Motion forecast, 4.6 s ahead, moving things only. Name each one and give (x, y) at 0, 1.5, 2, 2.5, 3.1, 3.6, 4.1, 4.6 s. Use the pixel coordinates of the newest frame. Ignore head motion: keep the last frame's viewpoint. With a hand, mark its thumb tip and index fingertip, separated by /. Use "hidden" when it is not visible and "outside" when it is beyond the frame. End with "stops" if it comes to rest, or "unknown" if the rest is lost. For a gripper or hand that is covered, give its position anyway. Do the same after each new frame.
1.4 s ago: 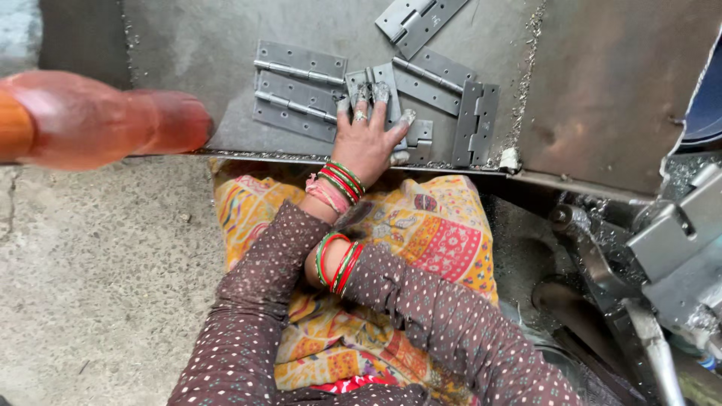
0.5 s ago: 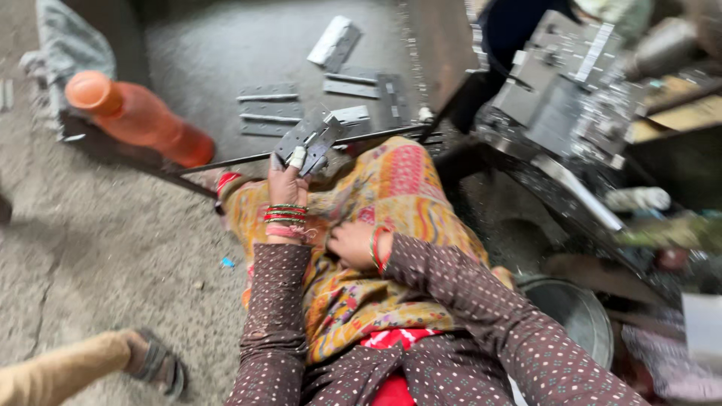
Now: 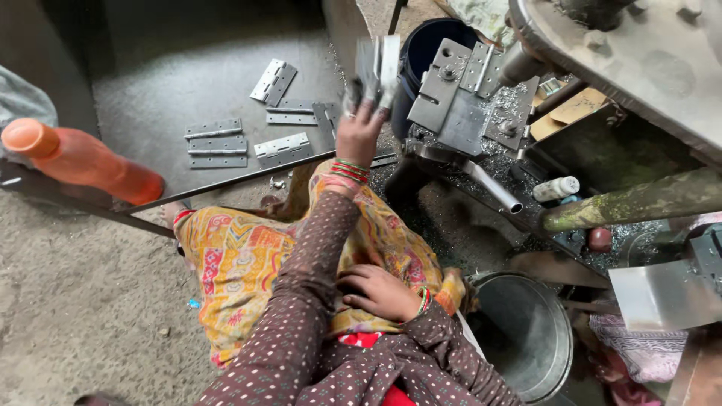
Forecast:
steel butt hinge: (378, 68) (464, 117) (467, 104) (472, 96) (474, 81) (472, 93) (464, 141) (451, 139)
metal lever handle: (495, 188) (436, 224) (447, 216) (448, 216) (445, 222) (450, 214) stops
left hand: (372, 118)/(382, 103) (447, 147)/(448, 131) (452, 135)/(451, 124) (454, 131)/(454, 121) (455, 115)/(458, 112) (451, 135)/(452, 134) (456, 156)/(458, 149) (459, 163)/(440, 136)
right hand: (345, 304)/(338, 286) (429, 236)/(444, 229) (438, 239)/(456, 234) (438, 241)/(457, 238) (434, 244)/(452, 242) (440, 237)/(458, 239) (440, 230)/(462, 230) (439, 232)/(461, 229)

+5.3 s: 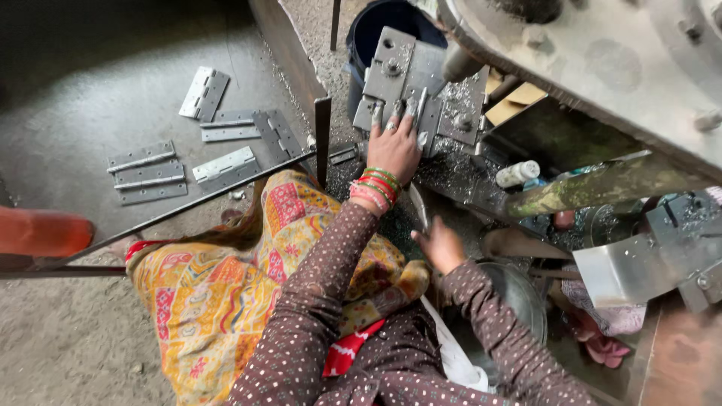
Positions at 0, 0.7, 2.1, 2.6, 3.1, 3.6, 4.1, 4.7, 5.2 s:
steel butt hinge: (419, 116) (421, 98) (419, 67) (419, 67) (419, 67) (419, 67) (419, 67) hidden hidden
steel butt hinge: (278, 135) (278, 135) (278, 135) (286, 124) (348, 96) (409, 131) (414, 110) (413, 95) (420, 83)
metal lever handle: (420, 210) (410, 223) (429, 209) (427, 206) (419, 209) (420, 214) (403, 221) stops
left hand: (414, 140)/(409, 127) (415, 123)/(411, 109) (299, 131)/(295, 124) (291, 139)/(270, 139) (347, 142)/(343, 113) (407, 165)/(401, 142) (401, 147)/(399, 131) (402, 134)/(401, 122) (404, 125)/(405, 117)
right hand: (413, 235)/(429, 230) (405, 236)/(419, 232) (418, 235)/(435, 238) (415, 229)/(434, 231) (409, 229)/(431, 229) (408, 232)/(432, 225) (392, 238)/(410, 229) (397, 237)/(413, 231) (396, 240)/(413, 235)

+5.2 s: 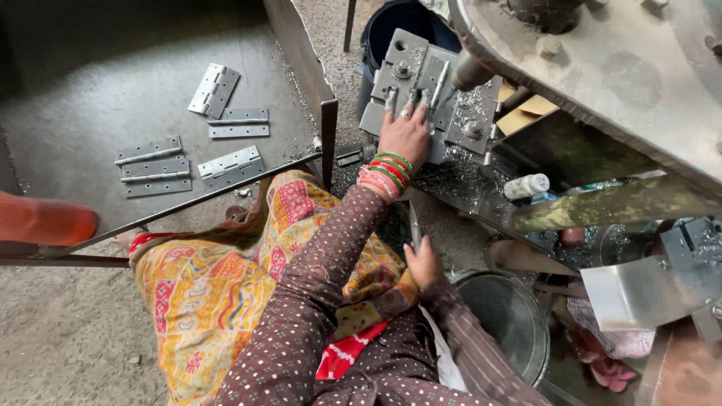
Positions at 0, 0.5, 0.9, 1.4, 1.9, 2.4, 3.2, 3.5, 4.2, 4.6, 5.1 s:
steel butt hinge: (438, 88) (440, 69) (441, 78) (425, 128) (422, 113) (425, 131) (426, 120) (427, 118) (434, 90) (436, 89) (445, 71)
left hand: (420, 128)/(421, 121) (423, 105)/(425, 104) (422, 115)/(424, 114) (411, 166)/(415, 152) (434, 142)/(435, 135) (416, 158)/(412, 136) (417, 142)/(415, 128) (416, 147)/(416, 129) (420, 129)/(420, 118) (420, 128)/(422, 114) (425, 130)/(426, 126)
right hand: (404, 242)/(421, 239) (407, 245)/(422, 243) (406, 245)/(420, 241) (424, 232)/(442, 224) (418, 233)/(433, 227) (417, 239)/(437, 226) (412, 237)/(425, 234) (409, 239)/(422, 236) (416, 243)/(429, 244) (411, 239)/(425, 237) (406, 241)/(418, 240)

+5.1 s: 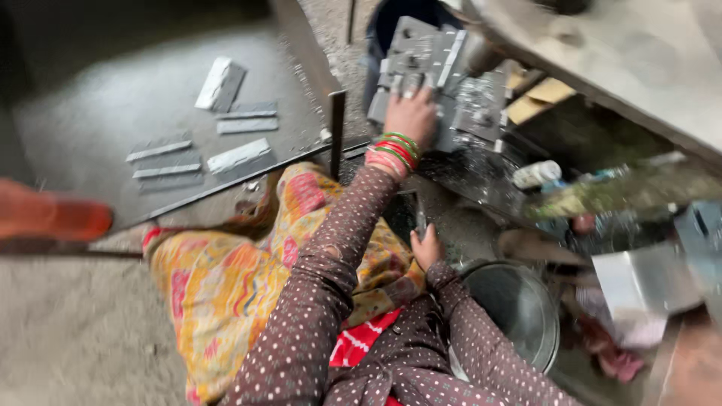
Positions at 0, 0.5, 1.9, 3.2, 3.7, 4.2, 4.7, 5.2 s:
steel butt hinge: (241, 160) (224, 173) (282, 128) (426, 114) (421, 113) (426, 90) (434, 71) (433, 54)
metal lever handle: (420, 219) (438, 215) (432, 212) (425, 214) (418, 221) (417, 216) (415, 216) (408, 216)
left hand: (430, 120)/(431, 116) (264, 162)/(249, 148) (284, 133)/(280, 120) (419, 140)/(415, 123) (411, 142)/(410, 129) (415, 132)/(413, 124) (417, 119)/(418, 109) (418, 95)/(419, 91)
right hand: (410, 233)/(422, 232) (426, 237)/(439, 239) (420, 233)/(433, 236) (414, 235)/(429, 236) (411, 235)/(426, 234) (409, 234)/(425, 228) (405, 232)/(418, 230) (403, 226)/(416, 224)

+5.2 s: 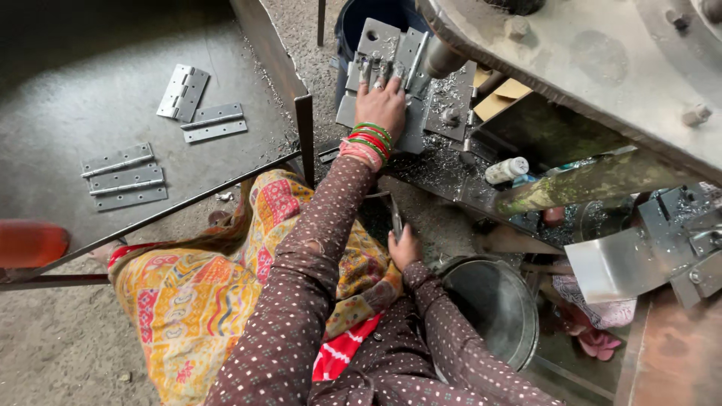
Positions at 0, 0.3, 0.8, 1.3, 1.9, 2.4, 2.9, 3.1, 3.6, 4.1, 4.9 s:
steel butt hinge: (415, 61) (417, 79) (411, 152) (385, 113) (409, 113) (410, 97) (415, 90) (417, 81) (425, 69) (414, 71) (414, 71)
steel butt hinge: (128, 187) (128, 187) (128, 187) (128, 187) (128, 187) (128, 187) (128, 187) (128, 187) (128, 187) (128, 187) (154, 178)
metal lever handle: (396, 219) (410, 217) (412, 216) (411, 216) (407, 220) (412, 213) (414, 214) (401, 222) (407, 223) (425, 213) (419, 215)
left hand: (401, 100)/(402, 96) (400, 123)/(401, 118) (403, 162)/(404, 153) (394, 132)/(384, 104) (402, 144)/(398, 125) (402, 133)/(399, 120) (405, 126)/(405, 116) (408, 118)/(408, 105) (409, 109)/(409, 99) (349, 153)/(349, 130) (165, 167)/(153, 155)
right hand: (391, 229)/(405, 226) (405, 239)/(419, 240) (403, 236)/(416, 236) (402, 236)/(416, 236) (399, 237)/(412, 236) (404, 240)/(415, 236) (409, 232)/(428, 229) (397, 233)/(411, 229) (402, 236)/(414, 238) (416, 235)/(424, 234) (410, 239)/(422, 241)

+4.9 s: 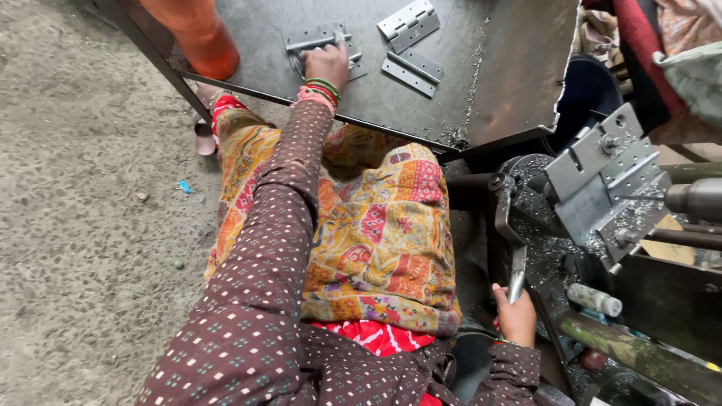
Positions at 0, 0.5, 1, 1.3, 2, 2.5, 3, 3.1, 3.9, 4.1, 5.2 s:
steel butt hinge: (336, 64) (364, 92) (383, 94) (481, 106) (646, 235) (638, 219) (637, 221) (635, 221) (670, 194) (674, 194) (664, 187)
metal lever handle: (517, 274) (517, 279) (516, 277) (507, 271) (498, 266) (501, 267) (465, 259) (471, 265) (481, 261) (471, 257) (457, 262)
left hand: (337, 58)/(335, 39) (368, 68)/(379, 49) (392, 92)/(387, 76) (454, 77)/(461, 65) (547, 222)/(577, 194) (557, 229)/(563, 215) (553, 227)/(563, 212) (556, 225)/(568, 209) (580, 202)/(585, 193) (579, 203)/(584, 194) (586, 191)/(589, 183)
right hand: (494, 286)/(499, 294) (495, 289)/(499, 296) (494, 286)/(498, 294) (487, 281)/(492, 289) (478, 276)/(486, 284) (481, 277)/(488, 284) (453, 265)/(459, 270) (459, 274)/(470, 279) (466, 271)/(472, 278) (457, 260)/(464, 267) (447, 268)/(455, 274)

